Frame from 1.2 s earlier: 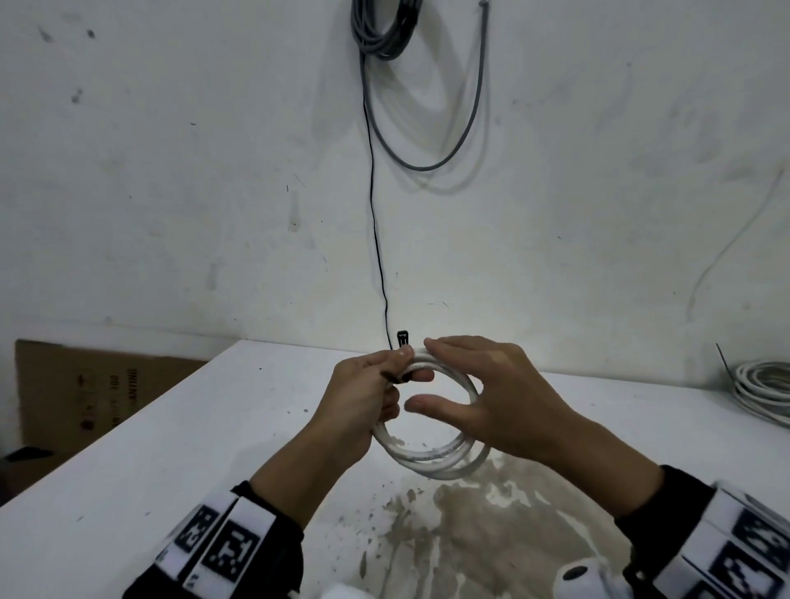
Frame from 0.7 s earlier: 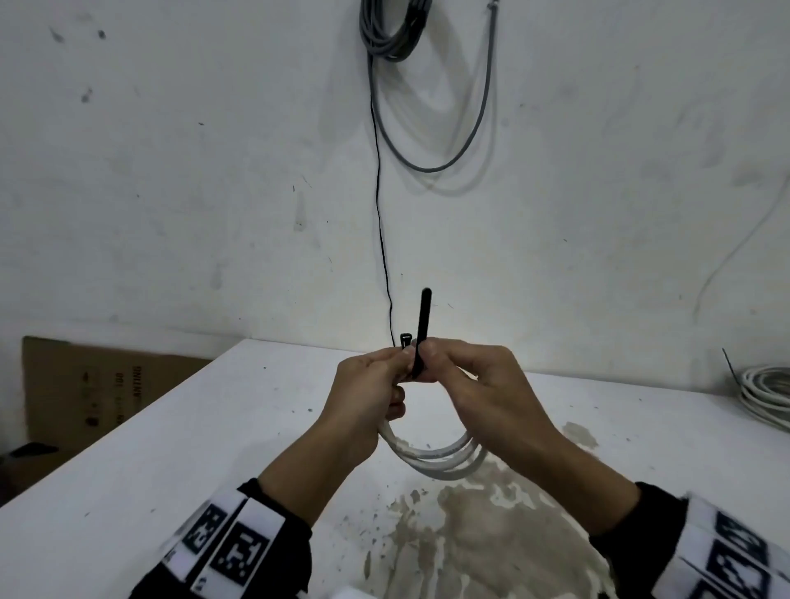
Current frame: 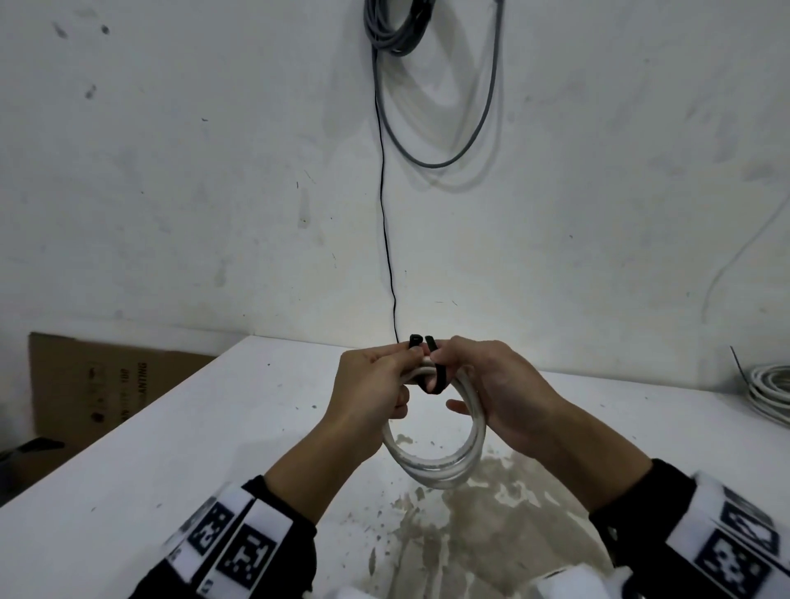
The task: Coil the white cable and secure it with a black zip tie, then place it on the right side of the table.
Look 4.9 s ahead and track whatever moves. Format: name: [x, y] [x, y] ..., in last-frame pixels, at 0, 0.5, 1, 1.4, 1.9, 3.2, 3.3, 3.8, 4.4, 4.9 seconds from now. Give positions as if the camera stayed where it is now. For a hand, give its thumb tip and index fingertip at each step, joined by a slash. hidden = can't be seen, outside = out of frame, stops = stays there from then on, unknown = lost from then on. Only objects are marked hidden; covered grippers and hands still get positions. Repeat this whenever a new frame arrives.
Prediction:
coiled white cable: [433, 426] [435, 425] [439, 423] [435, 416] [432, 418] [457, 389] [459, 390] [471, 409] [485, 430] [479, 438]
black zip tie: [431, 362] [431, 361] [435, 359] [431, 356] [434, 358] [501, 342] [500, 340] [509, 364] [496, 366] [498, 357]
left hand: [417, 353]/[432, 361] [420, 348]/[439, 351] [421, 345]/[444, 353] [418, 343]/[443, 344] [424, 354]/[448, 348] [440, 333]/[468, 336] [438, 328]/[466, 334] [451, 336]/[479, 347] [462, 353]/[487, 364] [483, 367]/[521, 377]
right hand: [433, 357]/[428, 378] [434, 358]/[421, 370] [434, 356]/[449, 374] [429, 351]/[423, 365] [435, 333]/[429, 366] [518, 290]/[514, 299] [517, 279]/[512, 290] [511, 273]/[509, 303] [517, 286]/[498, 309] [511, 289]/[520, 323]

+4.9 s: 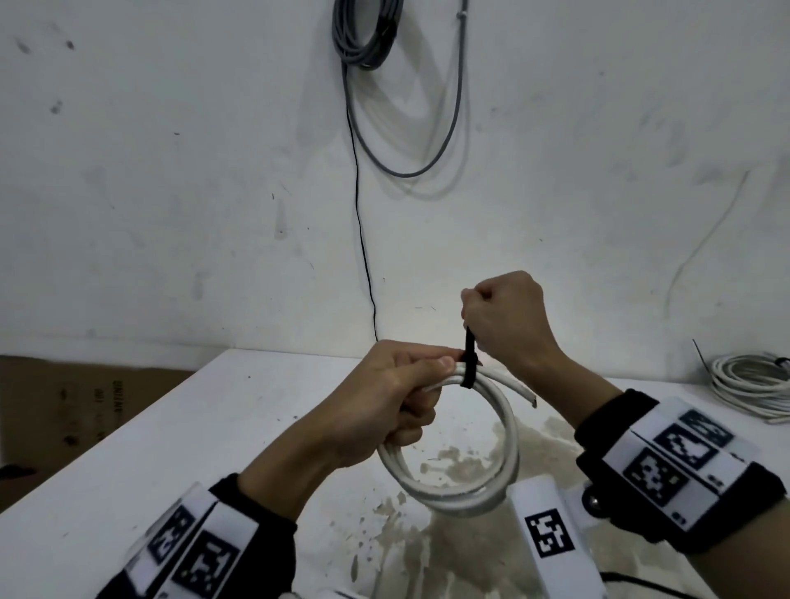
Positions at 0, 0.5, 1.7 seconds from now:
coiled white cable: [449, 438] [422, 406] [447, 364]
black zip tie: [470, 359] [432, 338] [482, 330]
left hand: [451, 370]/[487, 378] [413, 338]/[443, 348] [398, 323]/[398, 362]
right hand: [481, 293]/[489, 326] [438, 304]/[429, 384] [493, 340]/[467, 359]

